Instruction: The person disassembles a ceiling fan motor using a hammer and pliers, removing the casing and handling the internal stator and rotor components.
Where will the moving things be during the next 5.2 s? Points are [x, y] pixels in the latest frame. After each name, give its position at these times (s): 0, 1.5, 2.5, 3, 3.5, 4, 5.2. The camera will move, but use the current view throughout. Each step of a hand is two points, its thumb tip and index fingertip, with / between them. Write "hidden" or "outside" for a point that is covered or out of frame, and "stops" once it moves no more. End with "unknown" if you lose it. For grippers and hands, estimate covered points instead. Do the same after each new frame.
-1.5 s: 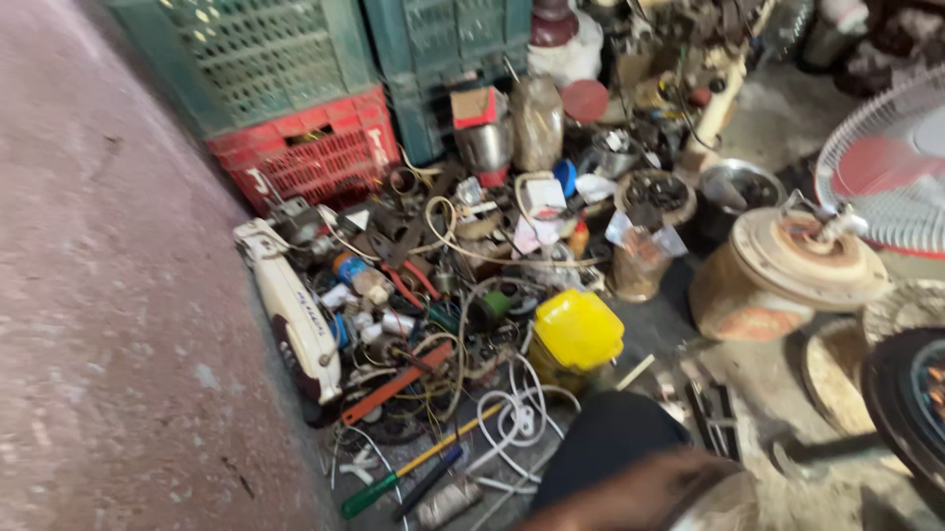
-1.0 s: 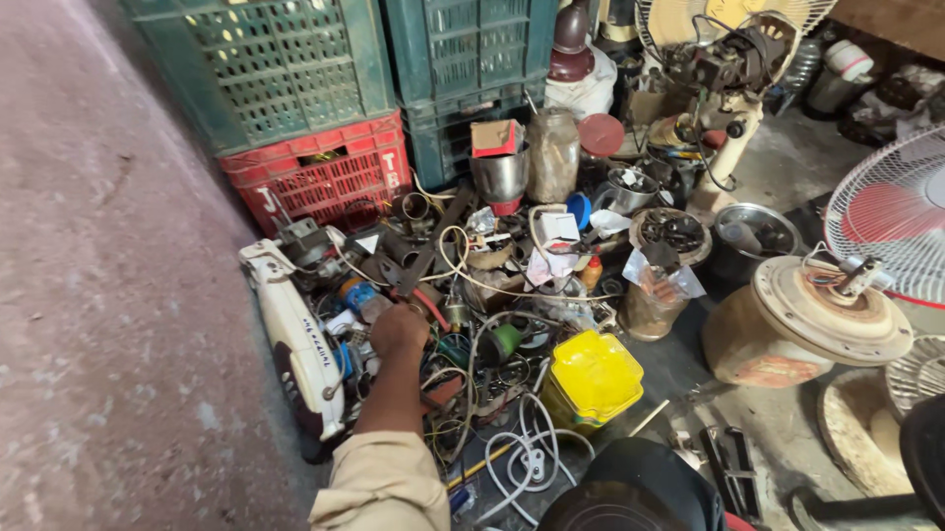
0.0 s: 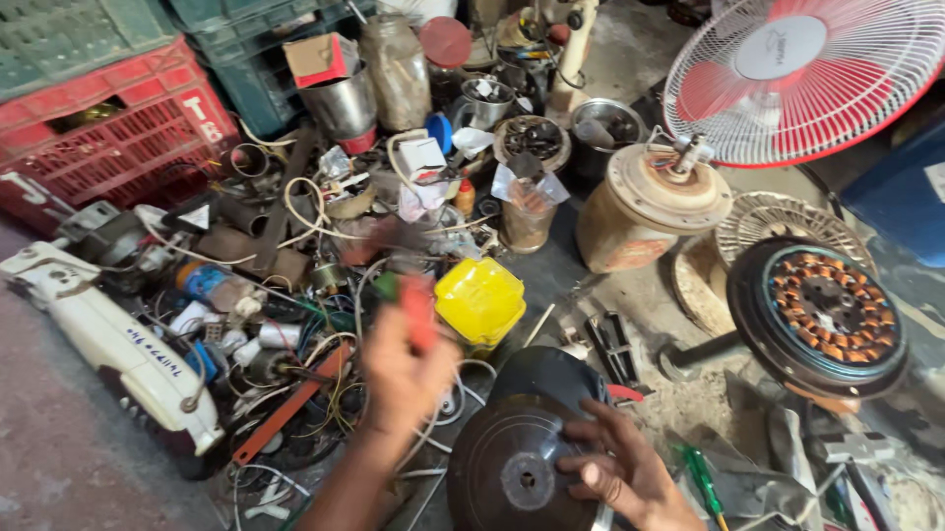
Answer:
red-handled combination pliers: [412, 292] [650, 481] [586, 497] [626, 467] [613, 452] [610, 458] [605, 452]
round brown motor cover: [524, 469] [567, 414] [555, 414] [555, 408] stops
left hand: [432, 336]/[423, 333] [546, 334]/[520, 356] [523, 334]/[507, 344] [515, 333]/[500, 350] stops
right hand: [596, 469]/[588, 407] outside/[666, 494] outside outside/[638, 482] [636, 516]/[631, 452] [644, 515]/[637, 486] [643, 509]/[637, 480]

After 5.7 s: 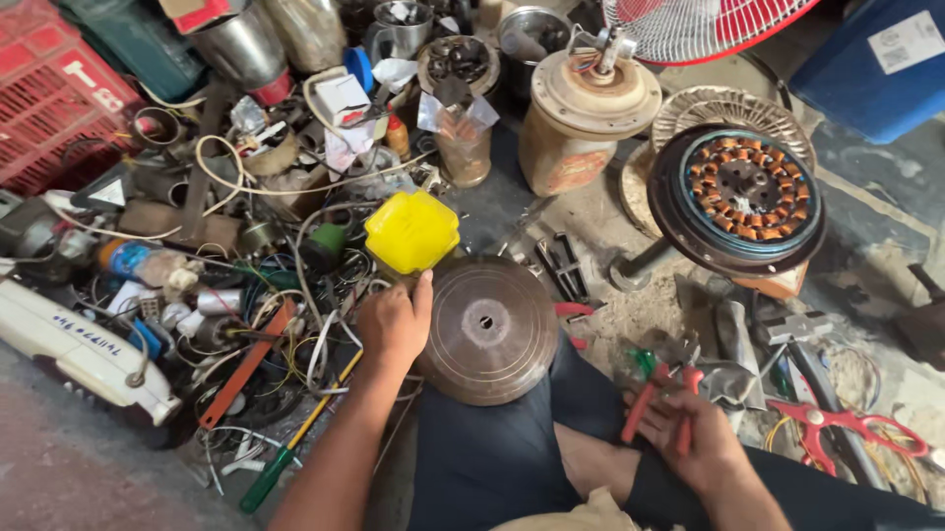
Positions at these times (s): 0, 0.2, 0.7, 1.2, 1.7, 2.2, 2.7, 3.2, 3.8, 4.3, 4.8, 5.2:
red-handled combination pliers: [667, 398] [674, 395] [667, 362] stops
round brown motor cover: [486, 329] [494, 326] [513, 333] [514, 340] [581, 326] [755, 396] [771, 231] [744, 192] [732, 192] [786, 182] [739, 191] [742, 194]
left hand: [429, 275]/[415, 296] [445, 277]/[428, 286] [480, 285]/[454, 296] [484, 301]/[460, 298] [538, 297]/[526, 286] [701, 357]/[692, 334] [706, 185]/[678, 187] [689, 139]/[665, 149] [674, 131]/[658, 149] [742, 100]/[693, 123] [677, 146]/[651, 158] [677, 148]/[646, 162]
right hand: [666, 399]/[660, 385] [663, 389]/[659, 383] [526, 402]/[531, 336] [528, 425]/[527, 357] [667, 385]/[669, 350] [871, 403]/[805, 368] [870, 240]/[893, 203] [821, 172]/[836, 151] [826, 171]/[824, 156] [870, 176]/[859, 151] [816, 166]/[820, 145] [814, 165]/[819, 145]

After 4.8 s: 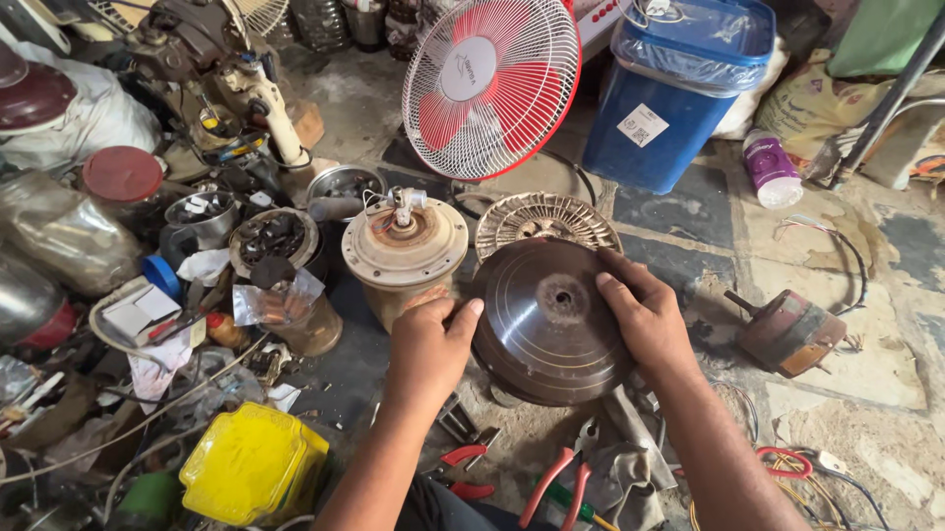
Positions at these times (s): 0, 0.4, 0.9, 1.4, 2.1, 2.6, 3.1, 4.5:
left hand: [481, 299]/[466, 310] [483, 298]/[464, 313] [507, 294]/[473, 256] [502, 292]/[487, 256] [501, 293]/[485, 257] [530, 286]/[496, 238] [561, 344]/[515, 241] [563, 341]/[516, 237]
right hand: [603, 277]/[603, 252] [602, 276]/[602, 252] [586, 282]/[602, 256] [585, 284]/[602, 257] [585, 283]/[600, 257] [587, 284]/[604, 258] [590, 288]/[602, 263] [760, 334]/[780, 335]

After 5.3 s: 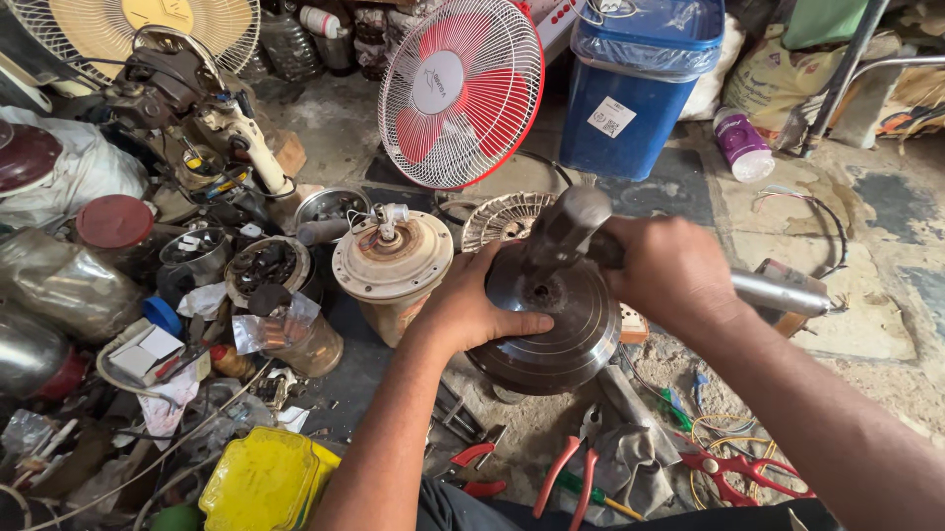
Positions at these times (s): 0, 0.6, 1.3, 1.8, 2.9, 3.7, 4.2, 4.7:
steel hammer: [628, 248] [628, 242] [616, 267] [625, 254] [616, 268] [621, 266] [611, 263] [605, 258]

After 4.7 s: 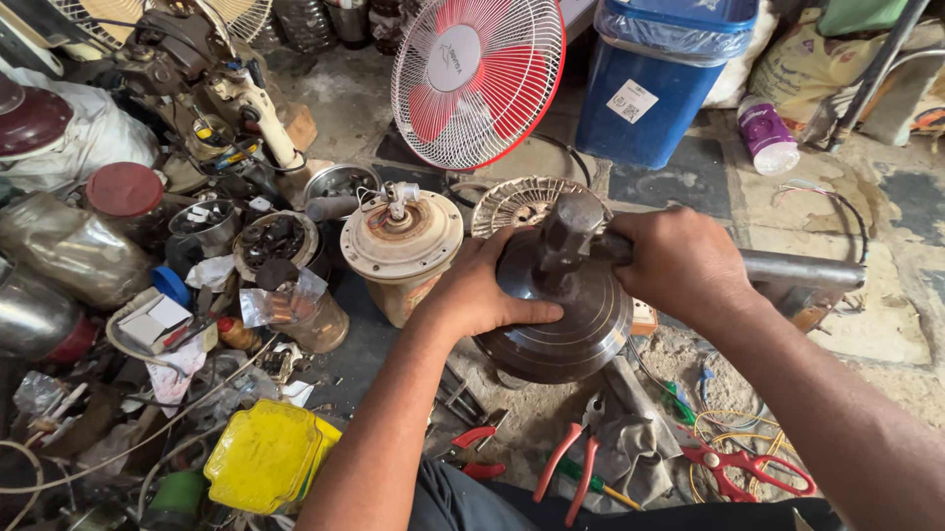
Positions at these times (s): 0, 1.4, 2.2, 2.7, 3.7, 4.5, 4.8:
steel hammer: [628, 248] [646, 231] [643, 232] [654, 257] [643, 255] [639, 275] [645, 276]
left hand: [556, 321]/[529, 227] [560, 321]/[526, 223] [559, 317]/[517, 220] [564, 321]/[520, 224] [555, 322]/[526, 228] [542, 347]/[516, 228] [542, 342]/[518, 225]
right hand: [617, 260]/[619, 243] [626, 257]/[631, 235] [627, 252]/[628, 234] [643, 269]/[644, 249] [645, 272]/[637, 251] [631, 290]/[628, 265] [635, 284]/[643, 267]

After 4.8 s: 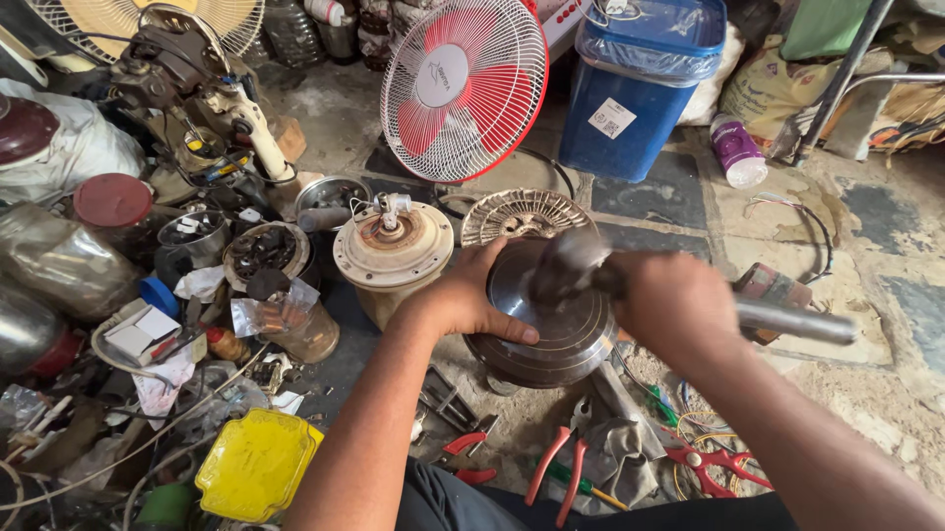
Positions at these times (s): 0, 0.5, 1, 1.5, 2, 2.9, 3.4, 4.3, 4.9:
steel hammer: [623, 280] [606, 250] [647, 244] [601, 267] [632, 269] [678, 377] [663, 392] [709, 436] [709, 436]
flanged metal pipe stand: [501, 385] [501, 385] [501, 385] [501, 385] [501, 385] [501, 385] [501, 385] [501, 385] [482, 390]
left hand: [528, 345]/[503, 236] [528, 345]/[513, 243] [525, 344]/[509, 241] [530, 344]/[515, 240] [530, 344]/[512, 241] [526, 348]/[498, 238] [525, 354]/[491, 247] [509, 449]/[497, 417] [497, 389]/[485, 361]
right hand: [614, 288]/[621, 272] [600, 266]/[595, 244] [639, 266]/[637, 245] [592, 277]/[597, 254] [635, 284]/[624, 257] [686, 397]/[698, 376] [680, 427]/[678, 402] [634, 320]/[564, 309] [600, 329]/[567, 316]

